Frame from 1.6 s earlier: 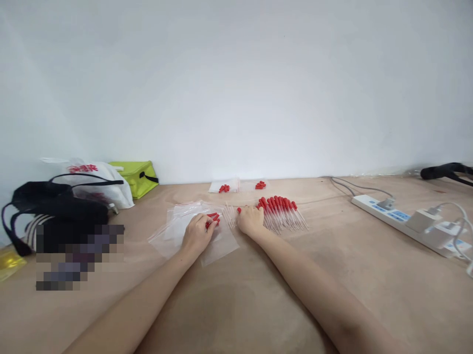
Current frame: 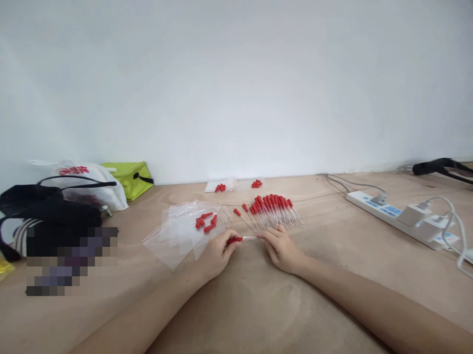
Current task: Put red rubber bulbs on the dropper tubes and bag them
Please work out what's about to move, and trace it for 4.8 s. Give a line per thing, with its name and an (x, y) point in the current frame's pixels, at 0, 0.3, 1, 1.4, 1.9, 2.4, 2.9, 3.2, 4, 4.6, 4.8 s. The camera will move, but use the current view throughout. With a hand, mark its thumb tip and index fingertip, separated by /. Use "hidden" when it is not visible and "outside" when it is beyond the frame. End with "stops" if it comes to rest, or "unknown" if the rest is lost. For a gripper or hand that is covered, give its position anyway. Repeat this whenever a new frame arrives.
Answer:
red rubber bulb: (235, 240) (236, 240) (234, 248) (234, 245) (235, 252) (237, 243) (248, 201) (247, 206) hidden hidden hidden
clear dropper tube: (251, 238) (250, 238) (249, 245) (250, 242) (251, 247) (248, 243) (255, 211) hidden hidden hidden hidden
clear dropper tube: hidden hidden hidden hidden hidden hidden hidden hidden hidden (230, 210) (244, 223)
left hand: (238, 242)/(239, 244) (238, 243)/(243, 243) (240, 246)/(243, 253) (241, 246)/(243, 249) (244, 252)/(245, 255) (240, 244)/(245, 246) (212, 226)/(206, 222) (211, 229)/(207, 226) (207, 225)/(210, 221) (208, 226)/(213, 223) (210, 227)/(215, 224)
right hand: (265, 241)/(255, 240) (262, 242)/(251, 240) (263, 242)/(253, 244) (260, 242)/(256, 244) (261, 247)/(258, 251) (254, 248)/(253, 251) (255, 212)/(253, 209) (248, 213)/(252, 214) (233, 214)/(232, 215) (242, 212)/(241, 212) (257, 229)/(253, 224)

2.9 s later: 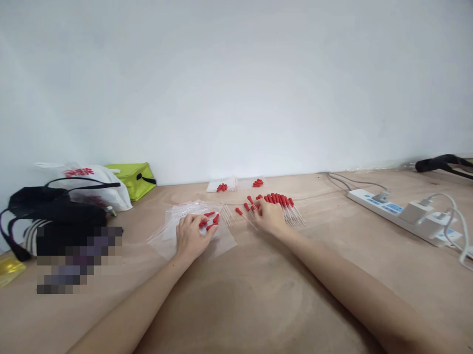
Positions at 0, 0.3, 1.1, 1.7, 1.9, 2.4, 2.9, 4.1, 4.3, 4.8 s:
red rubber bulb: hidden hidden (206, 224) (210, 224) (212, 225) (227, 234) (232, 234) (234, 248) (235, 248) (237, 241)
clear dropper tube: hidden hidden hidden (232, 209) (246, 222) (247, 239) (248, 233) (250, 243) (249, 245) (246, 240)
left hand: (214, 225)/(209, 221) (214, 228)/(210, 225) (210, 224)/(212, 221) (210, 225)/(215, 222) (213, 225)/(218, 223) (231, 237)/(230, 236) (235, 236)/(238, 237) (243, 250)/(244, 252) (243, 249)/(244, 252) (239, 242)/(242, 241)
right hand: (256, 211)/(255, 208) (250, 211)/(254, 213) (235, 213)/(234, 214) (244, 211)/(243, 211) (259, 228)/(254, 222) (255, 239)/(258, 241) (256, 237)/(255, 240) (257, 243)/(254, 248) (254, 244)/(253, 249) (248, 241)/(248, 248)

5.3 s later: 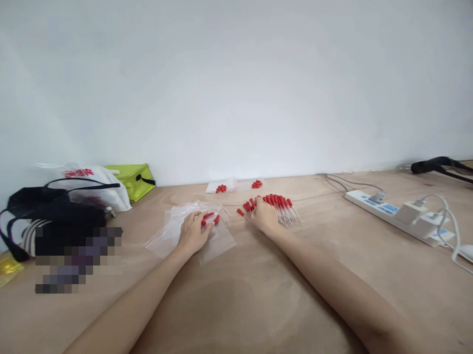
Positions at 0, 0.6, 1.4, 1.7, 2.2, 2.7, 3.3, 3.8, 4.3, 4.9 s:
red rubber bulb: (208, 215) (208, 215) (208, 215) (210, 214) (223, 227) (228, 235) (231, 248) (231, 250) (235, 229) (262, 202)
clear dropper tube: hidden hidden (246, 218) (249, 241) (246, 234) (244, 236) (245, 246) (246, 248) (249, 233) (269, 211)
left hand: (211, 222)/(209, 213) (216, 227)/(216, 223) (208, 217)/(207, 214) (215, 215)/(212, 218) (223, 230)/(228, 226) (232, 241)/(236, 240) (237, 250)/(240, 253) (240, 251)/(243, 255) (229, 238)/(233, 228) (217, 232)/(213, 220)
right hand: (253, 209)/(256, 207) (241, 210)/(243, 210) (251, 218)/(252, 220) (262, 241)/(264, 242) (254, 237)/(256, 240) (253, 240)/(252, 245) (254, 246)/(252, 251) (252, 248)/(251, 254) (255, 235)/(254, 238) (266, 209)/(268, 209)

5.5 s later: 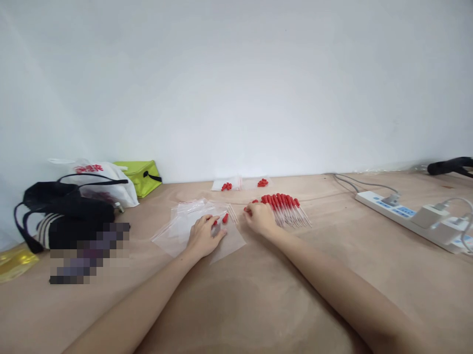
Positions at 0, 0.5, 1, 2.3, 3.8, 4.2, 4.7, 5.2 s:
red rubber bulb: (225, 218) (224, 217) (235, 225) (243, 240) (241, 239) stops
clear dropper tube: hidden (233, 212) (259, 226) (253, 240) stops
left hand: (223, 229)/(219, 218) (226, 220)/(223, 221) (233, 228)/(238, 223) (243, 240)/(247, 243) (245, 242)/(245, 243) (246, 241)/(246, 242) (245, 243)/(246, 245) (243, 242)/(245, 242)
right hand: (247, 212)/(248, 213) (234, 215)/(236, 213) (267, 227)/(260, 226) (263, 241)/(260, 247) (259, 240)/(258, 247) (257, 240)/(256, 244) (263, 241)/(259, 245) (260, 242)/(259, 243)

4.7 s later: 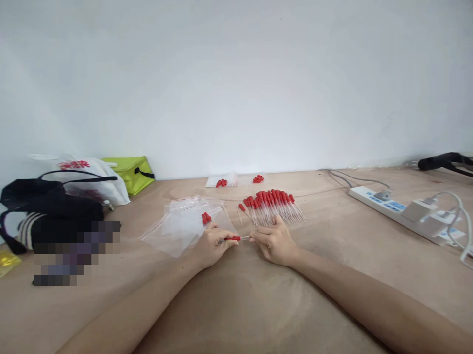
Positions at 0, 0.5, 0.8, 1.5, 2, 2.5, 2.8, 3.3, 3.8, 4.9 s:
red rubber bulb: (234, 238) (231, 236) (251, 199) hidden hidden hidden hidden hidden hidden hidden
clear dropper tube: (247, 238) (245, 236) (256, 209) hidden hidden hidden hidden hidden hidden hidden
red rubber bulb: hidden hidden hidden (214, 222) (213, 218) (234, 232) (235, 231) (237, 237) (233, 232) (234, 237)
clear dropper tube: hidden hidden hidden (237, 210) (239, 216) (254, 225) (250, 230) (248, 237) stops
left hand: (238, 240)/(239, 242) (237, 239)/(238, 239) (225, 224)/(221, 208) (220, 225)/(222, 217) (215, 221)/(214, 213) (238, 234)/(241, 234) (239, 232)/(242, 233) (238, 238)/(243, 240) (236, 234)/(240, 235) (238, 238)/(242, 240)
right hand: (257, 238)/(252, 242) (253, 239)/(252, 240) (257, 212)/(256, 214) (239, 210)/(242, 212) (251, 212)/(250, 213) (264, 231)/(257, 230) (258, 235)/(250, 235) (256, 238)/(246, 236) (256, 234)/(251, 232) (254, 237)/(253, 243)

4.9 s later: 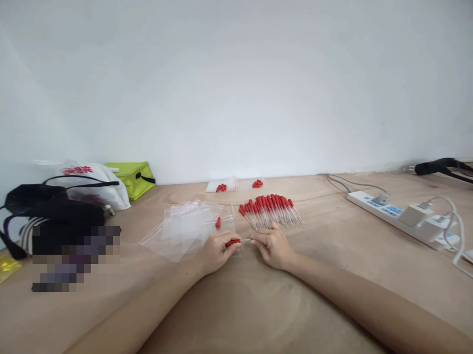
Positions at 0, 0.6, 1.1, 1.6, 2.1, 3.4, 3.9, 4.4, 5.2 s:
red rubber bulb: (234, 242) (253, 200) hidden hidden hidden hidden hidden hidden hidden
clear dropper tube: (247, 240) (258, 208) hidden hidden hidden hidden hidden hidden hidden
red rubber bulb: (218, 223) (218, 223) (215, 226) (215, 223) (230, 231) (238, 242) (236, 244) (236, 239) (264, 201)
clear dropper tube: (232, 210) (232, 210) (232, 210) (230, 210) (263, 228) (251, 241) (251, 242) (250, 240) (269, 212)
left hand: (238, 243)/(241, 245) (221, 230)/(222, 221) (220, 228)/(222, 226) (214, 225)/(219, 221) (232, 232)/(234, 232) (240, 243)/(243, 244) (241, 246)/(243, 247) (240, 240)/(242, 241) (232, 241)/(230, 226)
right hand: (254, 241)/(253, 248) (258, 209)/(257, 206) (240, 212)/(241, 213) (232, 209)/(231, 209) (271, 231)/(264, 229) (262, 241)/(255, 241) (260, 242)/(259, 248) (256, 244)/(256, 247) (266, 210)/(265, 207)

